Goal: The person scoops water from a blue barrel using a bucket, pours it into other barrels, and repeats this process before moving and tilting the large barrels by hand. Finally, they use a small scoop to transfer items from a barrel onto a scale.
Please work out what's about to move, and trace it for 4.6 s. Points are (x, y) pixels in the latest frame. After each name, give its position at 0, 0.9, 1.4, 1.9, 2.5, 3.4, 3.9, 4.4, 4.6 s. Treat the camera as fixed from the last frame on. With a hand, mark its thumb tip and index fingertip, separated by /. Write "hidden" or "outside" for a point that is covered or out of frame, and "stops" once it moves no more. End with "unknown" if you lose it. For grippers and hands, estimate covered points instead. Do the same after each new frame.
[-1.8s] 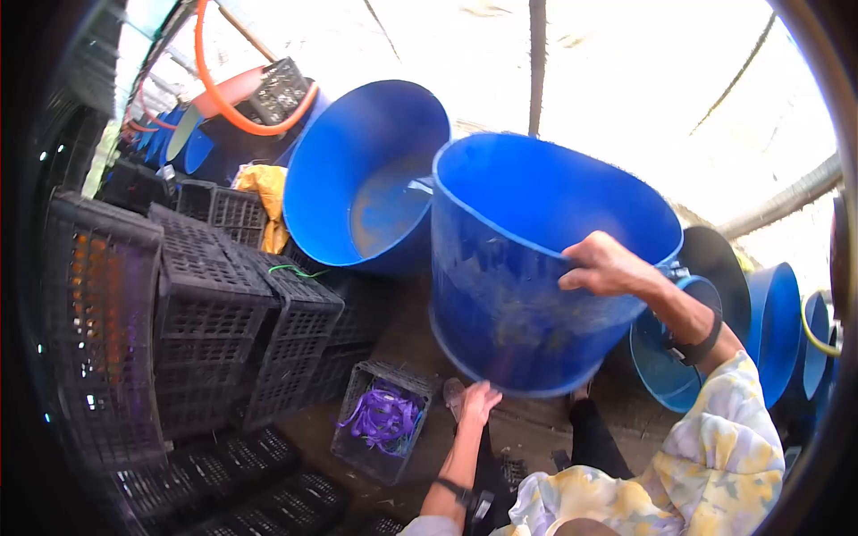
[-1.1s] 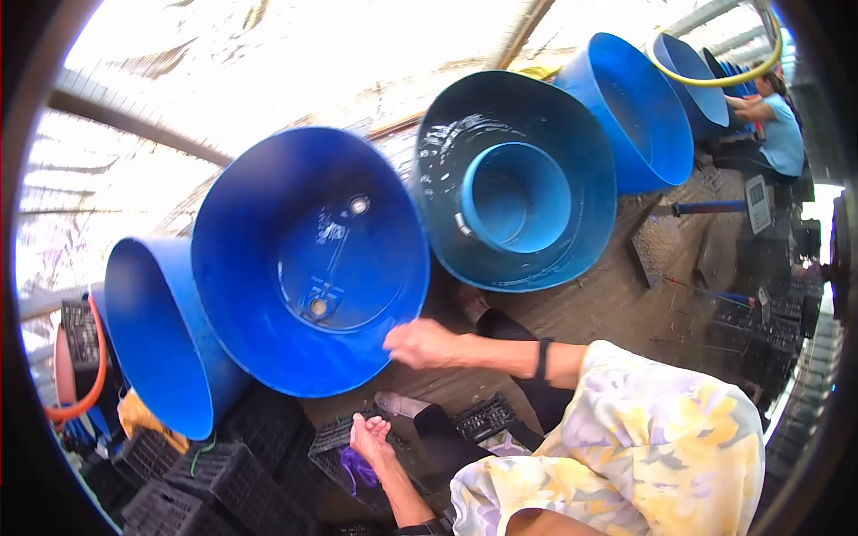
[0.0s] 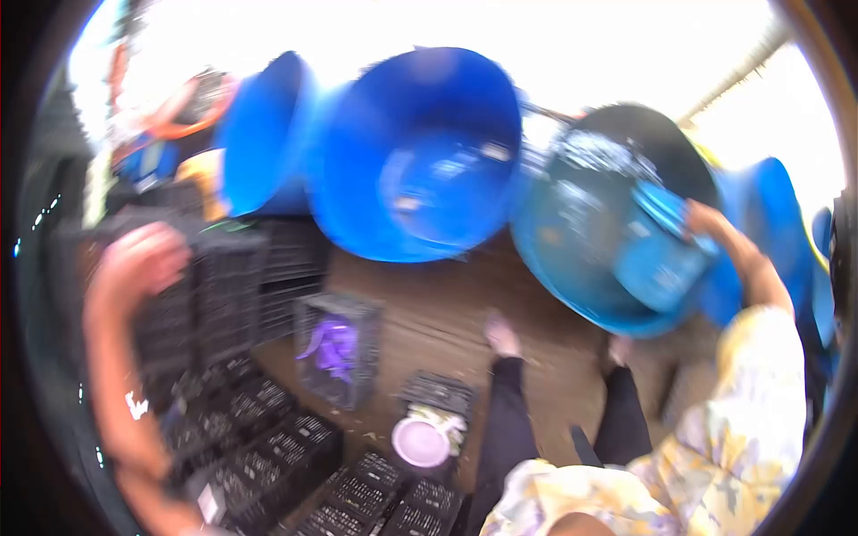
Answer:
light blue bucket: (666, 248) (651, 250) (632, 263) (649, 254) (760, 155) (614, 222) (630, 240) (709, 206) (741, 191)
left hand: (166, 236)/(172, 247) (611, 251)/(617, 261) (593, 282)/(602, 293) (595, 304)/(607, 303) (785, 158)/(762, 152) (619, 241)/(592, 234) (585, 271)/(593, 275) (664, 259)/(664, 263) (730, 202)/(709, 206)
right hand: (683, 235)/(689, 228) (652, 203)/(665, 203) (623, 238)/(636, 238) (662, 276)/(663, 273) (792, 162)/(784, 163) (650, 231)/(637, 233) (638, 254)/(639, 261) (742, 222)/(739, 230) (776, 179)/(769, 188)

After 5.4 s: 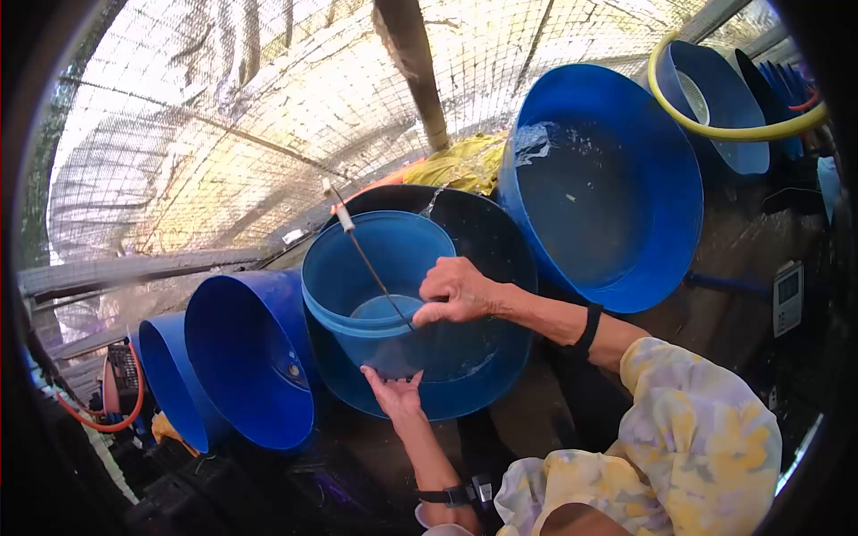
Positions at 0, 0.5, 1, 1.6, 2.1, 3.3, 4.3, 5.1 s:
light blue bucket: (379, 288) (406, 329) (415, 344) (430, 329) (442, 304) (381, 319) (461, 298) (431, 79)
left hand: (361, 369)/(375, 358) (403, 362)/(392, 362) (396, 362)/(398, 363) (417, 360)/(420, 371) (427, 375)/(444, 352) (367, 351)/(359, 356) (448, 359)/(469, 345) (623, 244)/(455, 164)
right hand: (420, 311)/(446, 297) (424, 306)/(432, 301) (414, 319)/(438, 305) (430, 327)/(440, 314) (428, 348)/(435, 340) (422, 281)/(419, 288) (445, 328)/(456, 328) (560, 75)/(534, 68)

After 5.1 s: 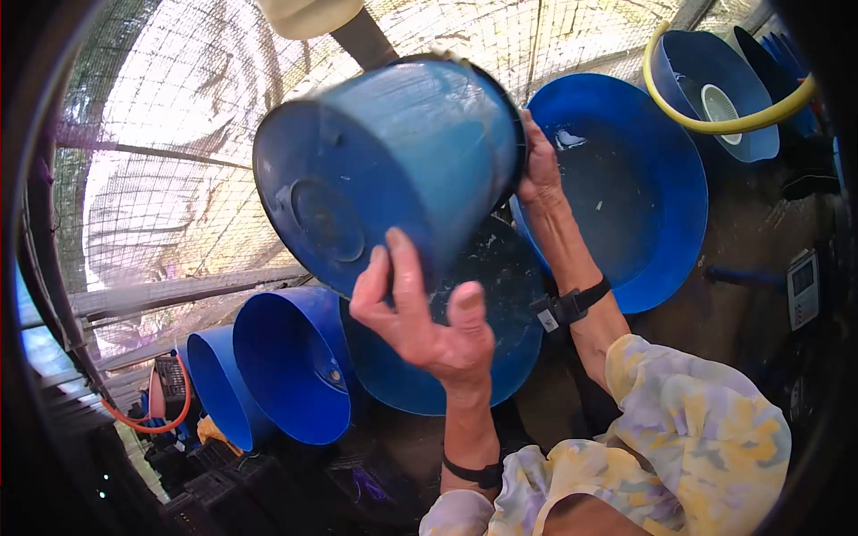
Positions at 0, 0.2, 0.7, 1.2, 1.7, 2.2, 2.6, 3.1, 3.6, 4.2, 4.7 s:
light blue bucket: (391, 174) (398, 201) (417, 319) (461, 304) (475, 285) (403, 200) (384, 203) (621, 192) (572, 188) stops
left hand: (478, 287)/(397, 242) (523, 317)/(436, 284) (410, 346)/(394, 352) (445, 330)/(435, 334) (473, 351)/(495, 333) (361, 298)/(370, 264) (472, 327)/(411, 297) (433, 389)/(427, 387) (453, 404)/(448, 409) (456, 408)/(463, 402) (482, 383)/(486, 378)
right hand: (524, 116)/(501, 114) (520, 132)/(490, 132) (444, 284)/(443, 287) (475, 280)/(475, 285) (450, 322)/(461, 319) (493, 140)/(478, 146) (519, 142)/(502, 142) (673, 190)/(670, 200) (547, 302)/(542, 285) (471, 411)/(475, 401) (467, 408)/(465, 404)

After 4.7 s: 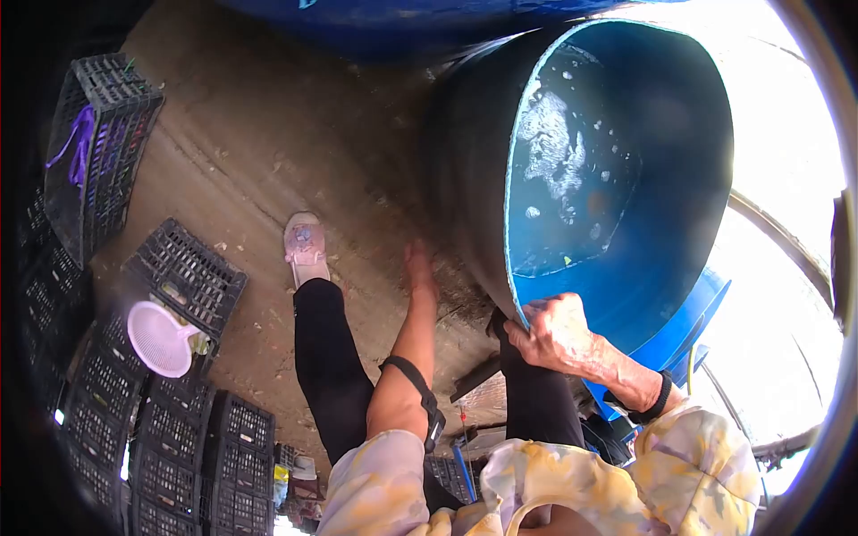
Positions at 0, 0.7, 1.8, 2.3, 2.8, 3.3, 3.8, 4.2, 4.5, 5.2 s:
grey barrel with teal interior: (590, 188) (588, 165) (684, 205) (672, 218) (641, 261) (684, 256) (684, 225) (689, 216) (690, 217) (654, 256)
left hand: (415, 240)/(417, 237) (440, 209)/(456, 202) (632, 308)/(611, 289) (613, 325)/(591, 310) (438, 351)/(443, 340) (656, 362)/(630, 339) (800, 278)/(784, 258) (821, 278)/(801, 244) (821, 287)/(799, 246) (601, 403)/(588, 386)
right hand: (518, 331)/(528, 326) (579, 301)/(595, 302) (803, 209)/(794, 203) (801, 231)/(793, 229) (734, 403)/(729, 404) (797, 310)/(802, 298) (666, 414)/(667, 407) (674, 407)/(675, 401) (677, 403)/(679, 396) (752, 342)/(765, 328)

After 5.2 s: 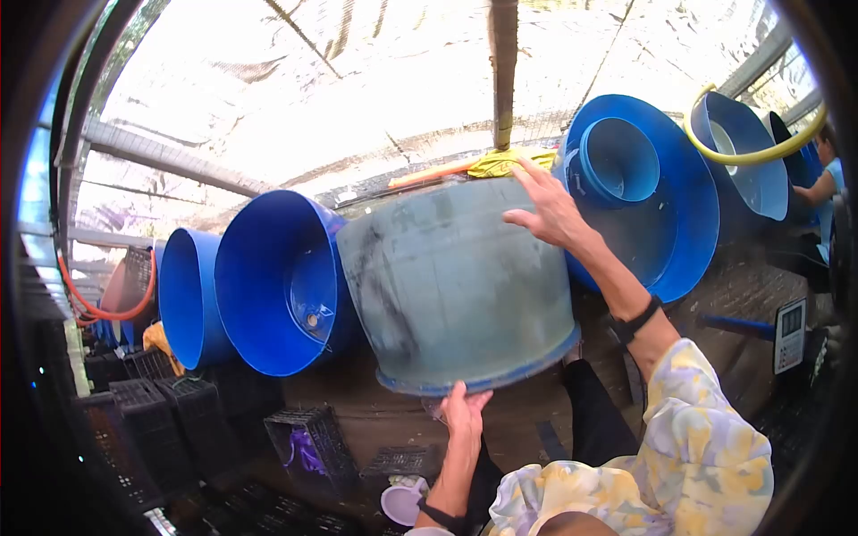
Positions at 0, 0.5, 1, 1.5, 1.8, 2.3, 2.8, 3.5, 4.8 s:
grey barrel with teal interior: (456, 284) (463, 345) (455, 264) stops
light blue bucket: (615, 162) (615, 162) (615, 162) (615, 162) (615, 162) (621, 177) (632, 188) (618, 208) (611, 177)
platform scale with blue post: (697, 328) (697, 328) (697, 328) (697, 328) (697, 328) (697, 328) (697, 328) (697, 328) (701, 351)
left hand: (460, 380)/(463, 376) (476, 449)/(481, 442) (412, 402)/(418, 404) (328, 391)/(338, 393) (347, 61)/(347, 71) (595, 225)/(601, 227) (589, 188)/(580, 204) (577, 218)/(578, 224) (677, 270)/(666, 274)
right hand: (512, 217)/(517, 177) (477, 363)/(472, 346) (469, 393)/(466, 387) (637, 390)/(640, 382) (742, 224)/(741, 220) (630, 220)/(629, 218) (660, 192)/(657, 188) (640, 212)/(639, 215) (762, 352)/(765, 353)

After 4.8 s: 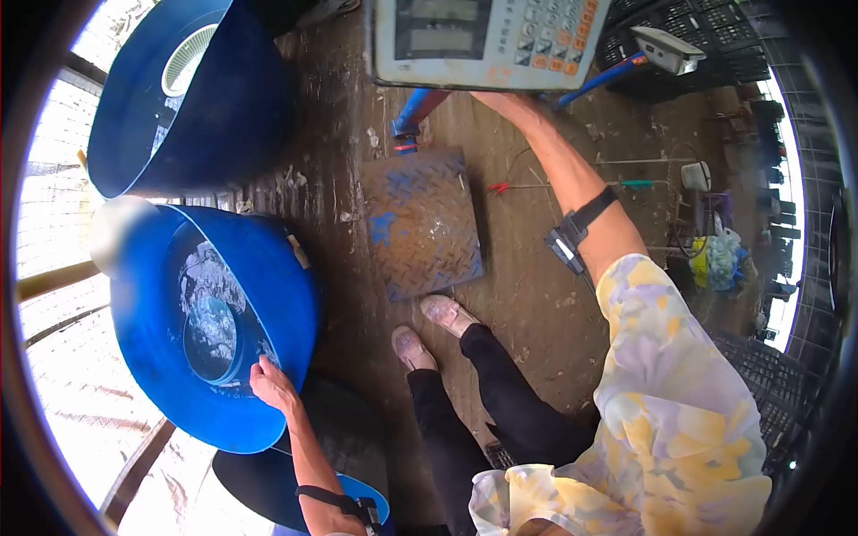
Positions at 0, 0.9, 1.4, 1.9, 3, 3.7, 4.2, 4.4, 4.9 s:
small white scoop-shaped item: hidden (367, 196) (367, 198) (315, 219) (260, 317) (191, 324) (453, 301) (538, 359) (548, 465)
left hand: (260, 357)/(269, 368) (261, 353)/(272, 367) (260, 352)/(268, 358) (258, 353)/(264, 360) (244, 417)/(242, 421) (248, 413)/(251, 420) (244, 411)/(241, 414) (220, 392)/(214, 389) (374, 348)/(353, 346)
right hand: (454, 81)/(463, 63) (450, 143)/(449, 140) (383, 196)/(382, 193) (346, 199)/(346, 204) (262, 297)/(262, 289) (208, 317)/(210, 311) (447, 313)/(451, 317) (524, 371)/(526, 374) (545, 473)/(548, 474)

